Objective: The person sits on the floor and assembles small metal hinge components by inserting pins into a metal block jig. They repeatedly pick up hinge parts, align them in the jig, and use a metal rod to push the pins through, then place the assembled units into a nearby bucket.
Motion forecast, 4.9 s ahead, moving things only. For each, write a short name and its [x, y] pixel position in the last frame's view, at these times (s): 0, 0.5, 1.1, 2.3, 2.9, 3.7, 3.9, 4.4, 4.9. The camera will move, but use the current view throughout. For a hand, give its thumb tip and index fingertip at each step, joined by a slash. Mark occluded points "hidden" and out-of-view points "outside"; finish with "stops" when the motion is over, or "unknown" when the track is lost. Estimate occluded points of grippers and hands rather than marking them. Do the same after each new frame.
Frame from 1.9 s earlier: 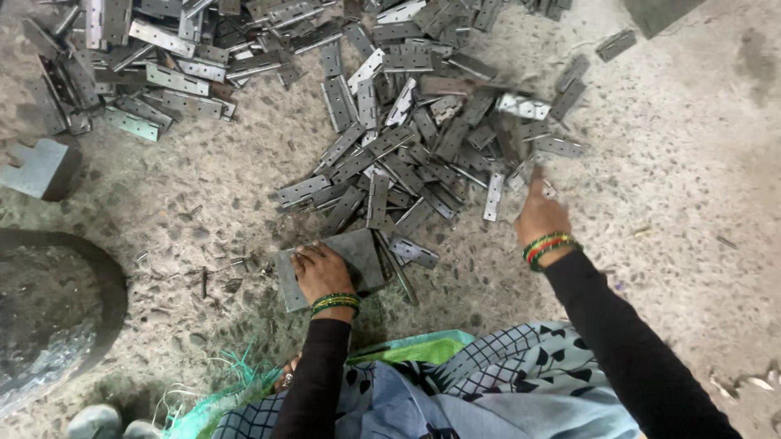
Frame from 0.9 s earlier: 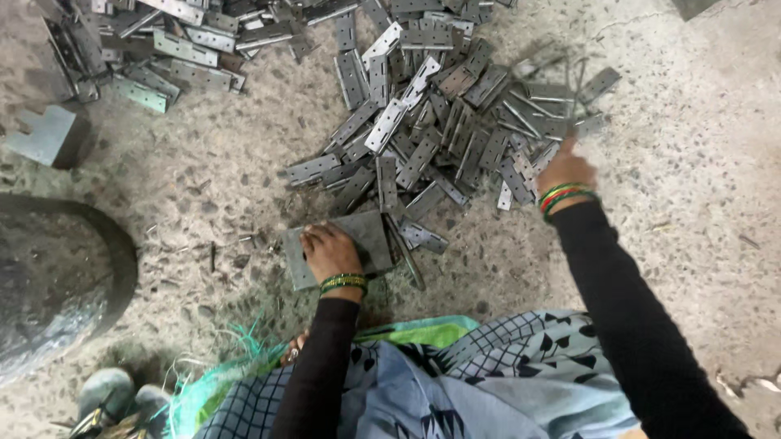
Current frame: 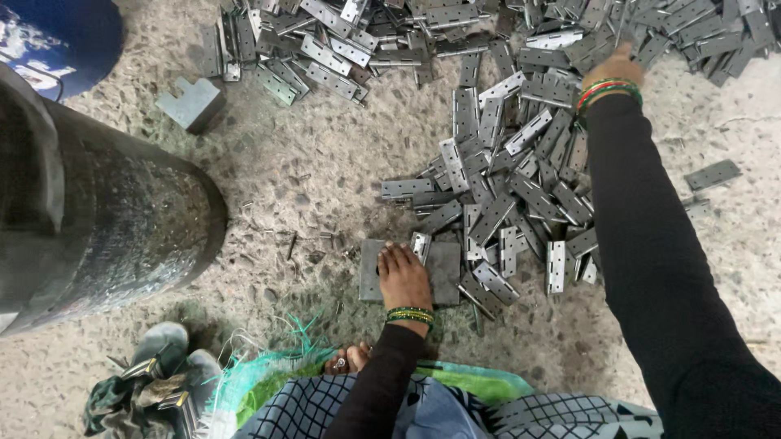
bent wire hook tool: [624, 21] [567, 140] [638, 49] [692, 83] [610, 247] [621, 276] [616, 345] [697, 290] [778, 346]
left hand: [412, 262]/[398, 242] [409, 258]/[396, 239] [412, 260]/[398, 243] [408, 260]/[396, 241] [405, 247]/[395, 234] [403, 246]/[390, 233] [402, 248]/[387, 232] [401, 241]/[395, 228] [409, 268]/[393, 237]
right hand: [605, 69]/[636, 45] [554, 236]/[585, 182] [621, 114]/[654, 74] [656, 141]/[699, 108] [567, 321]/[612, 274] [571, 330]/[613, 292] [572, 384]/[618, 339] [663, 322]/[701, 302] [741, 379]/[761, 378]

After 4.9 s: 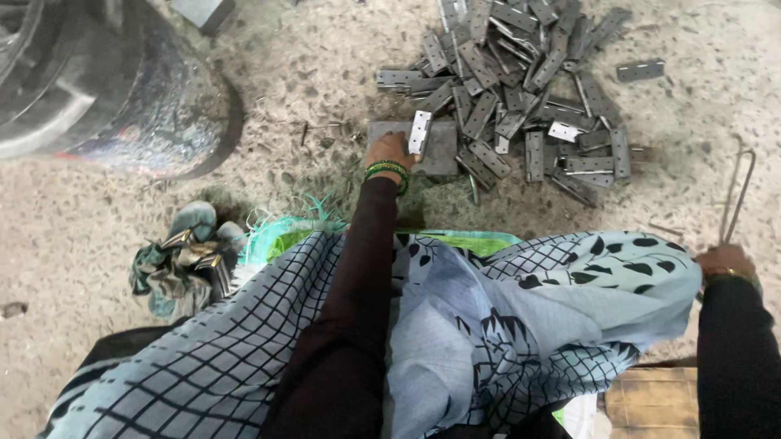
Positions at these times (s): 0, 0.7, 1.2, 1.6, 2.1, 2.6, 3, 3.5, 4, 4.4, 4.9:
bent wire hook tool: [737, 198] hidden hidden [700, 213] stops
steel hinge: [420, 132] [450, 141] [464, 141] [475, 142] [567, 126] [464, 311] [517, 183] [472, 117] [438, 141] [418, 187] [418, 177]
left hand: [417, 158]/[403, 133] [443, 105]/[435, 92] [437, 184]/[434, 175] [439, 184]/[440, 172] [400, 246]/[401, 228] [361, 226]/[357, 192] [417, 202]/[428, 167] [428, 156]/[429, 152] [417, 171]/[431, 179] [413, 185]/[405, 203] [400, 174]/[412, 176]
right hand: [710, 237]/[729, 238] [475, 160]/[454, 141] [455, 152]/[450, 142] [475, 157]/[488, 146] [560, 124]/[572, 112] [461, 296]/[457, 291] [534, 165]/[512, 163] [480, 127]/[473, 141] [450, 146]/[458, 165] [471, 172]/[481, 157] [490, 133]/[491, 132]

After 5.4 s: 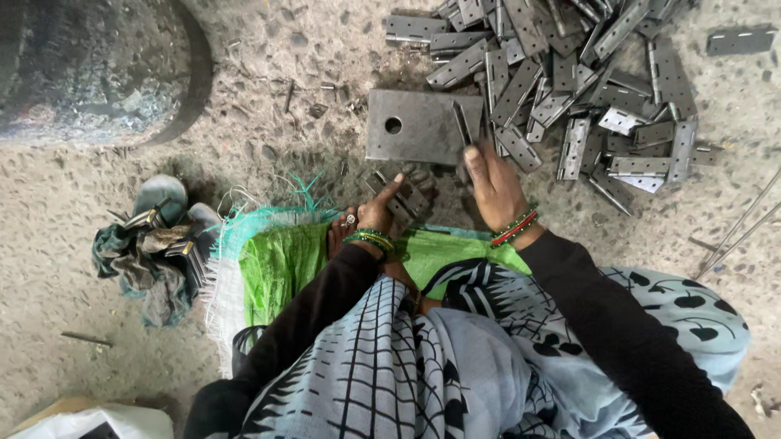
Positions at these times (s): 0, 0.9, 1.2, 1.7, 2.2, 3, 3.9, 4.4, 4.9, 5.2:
stack of steel hinges: hidden [396, 203] [395, 199] [395, 198] [389, 192] [384, 191] [379, 190] [389, 175] [394, 185] [395, 188]
steel hinge: hidden hidden [526, 123] [443, 158] hidden hidden hidden hidden hidden hidden
steel hinge: hidden hidden hidden hidden [497, 74] [463, 125] [417, 179] hidden hidden hidden
steel hinge: hidden hidden hidden hidden hidden [562, 149] [562, 149] [562, 149] [539, 130] [515, 76]
left hand: [398, 178]/[414, 183] [403, 185]/[397, 194] [400, 183]/[401, 190] [394, 176]/[388, 192] [403, 190]/[393, 186] [398, 182]/[394, 186] [398, 186]/[394, 178] [391, 174]/[396, 174] [403, 181]/[390, 191] [410, 186]/[396, 199]
right hand: [471, 153]/[470, 157] [479, 121]/[513, 103] [497, 134]/[524, 109] [455, 159]/[461, 141] [473, 107]/[491, 80] [463, 141]/[466, 139] [428, 173]/[434, 176] [410, 207]/[411, 177] [513, 157]/[527, 129] [511, 123]/[516, 101]

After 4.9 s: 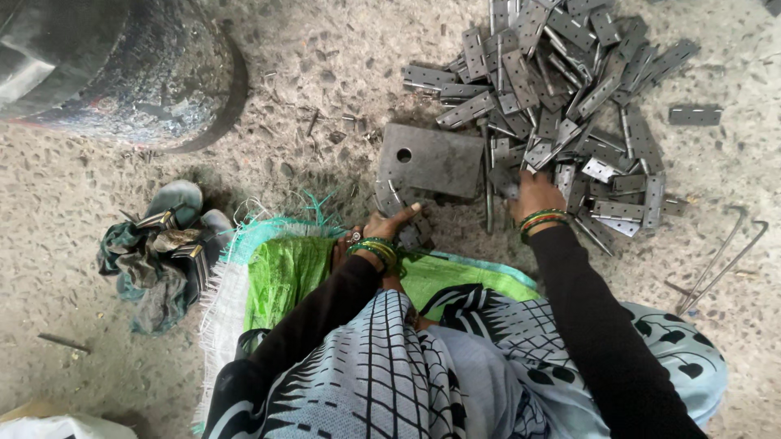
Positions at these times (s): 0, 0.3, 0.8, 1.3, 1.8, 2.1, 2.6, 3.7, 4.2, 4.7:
steel hinge: [537, 177] [525, 128] [452, 186] [419, 208] hidden hidden hidden hidden hidden hidden
steel hinge: [467, 110] [467, 110] [467, 110] [467, 110] [467, 110] [472, 122] [458, 176] [420, 213] hidden hidden
right hand: [511, 199]/[526, 176] [518, 166]/[522, 150] [459, 196]/[464, 197] [435, 206]/[436, 201] [444, 152]/[444, 137] [475, 126]/[482, 117] [463, 193]/[465, 156] [420, 222]/[437, 210] [405, 243]/[409, 217] [467, 112]/[473, 102]

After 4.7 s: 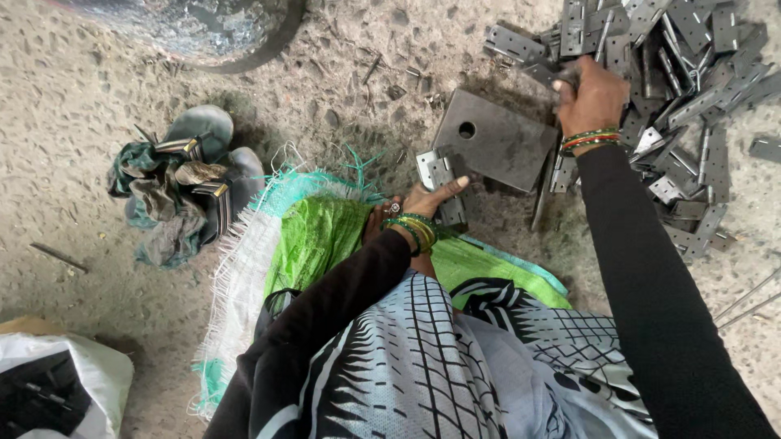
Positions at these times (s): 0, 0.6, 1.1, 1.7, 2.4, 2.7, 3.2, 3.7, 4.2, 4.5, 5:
steel hinge: [552, 77] [481, 188] hidden hidden hidden hidden hidden hidden hidden hidden hidden
steel hinge: hidden [579, 165] [585, 160] [719, 149] [562, 172] [586, 166] [576, 149] [641, 116] [556, 142] [489, 184] [481, 195]
right hand: [562, 86]/[574, 76] [480, 193]/[492, 179] [564, 172]/[595, 164] [659, 173]/[721, 140] [551, 183]/[571, 158] [586, 150]/[587, 145] [592, 147]/[554, 157] [607, 161]/[580, 147] [557, 159]/[559, 156] [495, 204]/[511, 197] [493, 210]/[498, 204]

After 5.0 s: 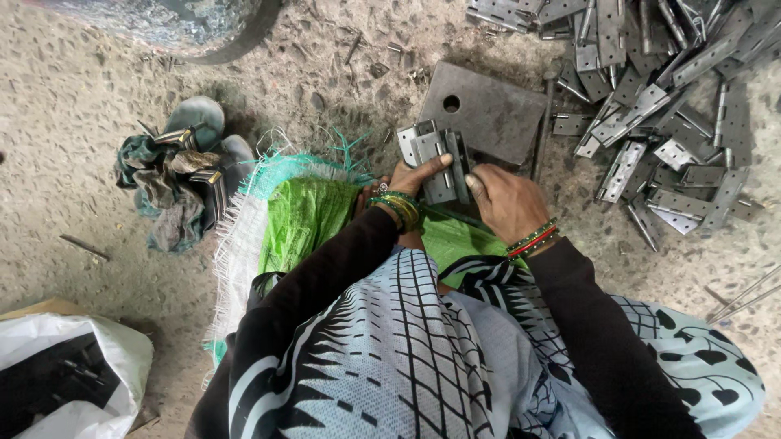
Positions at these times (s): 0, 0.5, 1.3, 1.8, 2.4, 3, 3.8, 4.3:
metal rod with head: [543, 128] [543, 128] [543, 128] [543, 128] [567, 98] [605, 78] [491, 119] [529, 90]
stack of steel hinges: [433, 162] [431, 160] [437, 155] [465, 130] [488, 119] [500, 120] [490, 117] [483, 114]
steel hinge: [458, 166] [454, 163] [479, 145] hidden hidden hidden hidden hidden
left hand: [444, 160]/[440, 153] [449, 163]/[441, 151] [442, 156]/[437, 152] [485, 152]/[475, 123] [497, 139]/[497, 101] stops
right hand: [471, 181]/[479, 175] [463, 188]/[473, 172] [492, 170]/[497, 154] [527, 184]/[535, 166] [588, 148]/[571, 155] [598, 180]/[575, 173] [529, 165]/[526, 186] [549, 163]/[545, 172]

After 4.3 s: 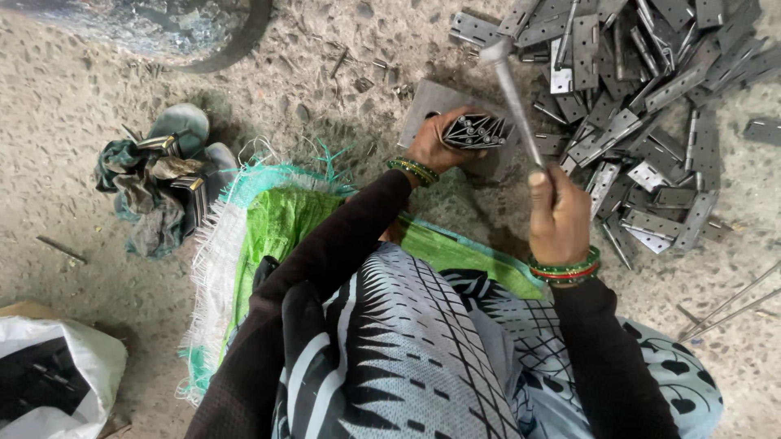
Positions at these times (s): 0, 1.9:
metal rod with head: [519, 112] [541, 155]
right hand: [534, 183]/[531, 191] [604, 168]/[621, 163]

